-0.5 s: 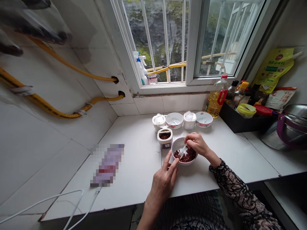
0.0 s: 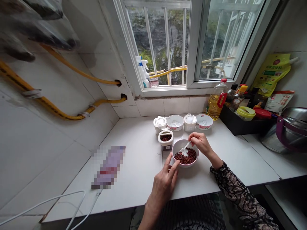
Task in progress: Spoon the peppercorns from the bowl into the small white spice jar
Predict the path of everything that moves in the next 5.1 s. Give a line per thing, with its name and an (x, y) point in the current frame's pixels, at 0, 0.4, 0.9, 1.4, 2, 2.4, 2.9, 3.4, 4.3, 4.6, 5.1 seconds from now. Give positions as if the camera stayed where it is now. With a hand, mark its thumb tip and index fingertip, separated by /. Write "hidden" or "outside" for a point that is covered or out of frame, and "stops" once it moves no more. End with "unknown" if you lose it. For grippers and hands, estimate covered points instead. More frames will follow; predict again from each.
small white plastic spoon: (185, 148) (179, 136) (182, 139) (180, 149) (181, 148) (183, 146) (171, 135) (181, 148) (177, 136) (170, 135) (181, 147)
right hand: (191, 140)/(188, 142) (188, 132)/(186, 133) (190, 134)/(187, 136) (187, 141)/(184, 144) (188, 140)/(185, 143) (190, 138)/(187, 140) (182, 136)/(176, 138) (186, 141)/(183, 145) (186, 133)/(184, 133) (181, 137)/(175, 138) (186, 141)/(183, 145)

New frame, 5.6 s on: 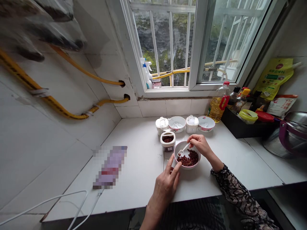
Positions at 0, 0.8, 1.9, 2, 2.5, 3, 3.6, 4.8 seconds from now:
small white plastic spoon: (183, 149) (172, 136) (183, 150) (184, 149) (182, 152) (184, 148) (173, 136) (185, 150)
right hand: (191, 142)/(187, 143) (182, 138)/(176, 138) (191, 141)/(187, 143) (191, 141)/(187, 143) (189, 145)/(185, 147) (191, 140)/(188, 141) (183, 138)/(178, 139) (191, 141)/(188, 143)

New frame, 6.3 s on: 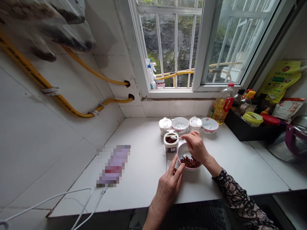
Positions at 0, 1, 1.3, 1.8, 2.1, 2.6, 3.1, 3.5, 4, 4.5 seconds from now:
small white plastic spoon: (176, 137) (187, 151) (188, 151) (188, 151) (190, 151) (191, 150) (186, 154) (186, 149) (175, 139) (174, 139)
right hand: (186, 138)/(181, 140) (195, 142)/(192, 144) (195, 142)/(192, 145) (196, 142)/(192, 144) (197, 141)/(194, 144) (197, 141)/(194, 143) (192, 145)/(189, 147) (194, 141)/(192, 142) (183, 137)/(178, 140) (184, 139)/(175, 141)

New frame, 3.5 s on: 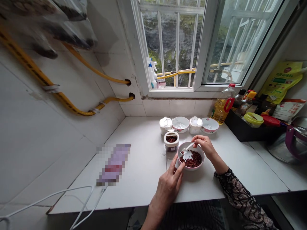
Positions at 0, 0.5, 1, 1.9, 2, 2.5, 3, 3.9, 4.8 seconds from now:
small white plastic spoon: (187, 148) (175, 138) (174, 138) (189, 154) (189, 154) (190, 149) (175, 136) (185, 154) (186, 152)
right hand: (195, 141)/(192, 142) (184, 137)/(179, 140) (184, 138)/(176, 140) (194, 147)/(190, 152) (195, 145)/(192, 149) (196, 140)/(194, 143) (187, 137)/(181, 138) (192, 143)/(189, 147) (192, 142)/(190, 145)

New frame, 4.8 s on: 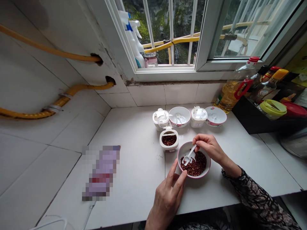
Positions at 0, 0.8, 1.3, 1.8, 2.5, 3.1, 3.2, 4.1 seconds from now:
small white plastic spoon: (189, 155) (177, 139) (189, 148) (188, 153) (179, 136) (192, 148) (191, 149) (185, 145)
right hand: (196, 143)/(193, 146) (192, 141)/(184, 141) (196, 144)/(191, 148) (197, 142)/(194, 146) (193, 133)/(190, 134) (200, 141)/(197, 145) (197, 143)/(194, 147) (196, 137)/(193, 138)

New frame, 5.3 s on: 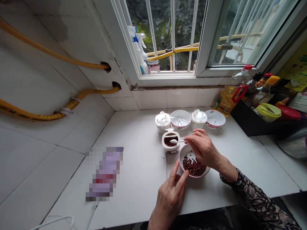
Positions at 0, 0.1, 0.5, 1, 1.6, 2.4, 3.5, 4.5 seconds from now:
small white plastic spoon: (177, 141) (182, 141) (195, 157) (194, 155) (188, 143) (193, 150) (189, 146) (189, 153)
right hand: (190, 142)/(183, 143) (197, 139)/(191, 141) (201, 147)/(198, 152) (200, 146)/(198, 149) (199, 135)/(197, 136) (199, 142)/(196, 146) (199, 138)/(197, 139) (195, 145)/(193, 149)

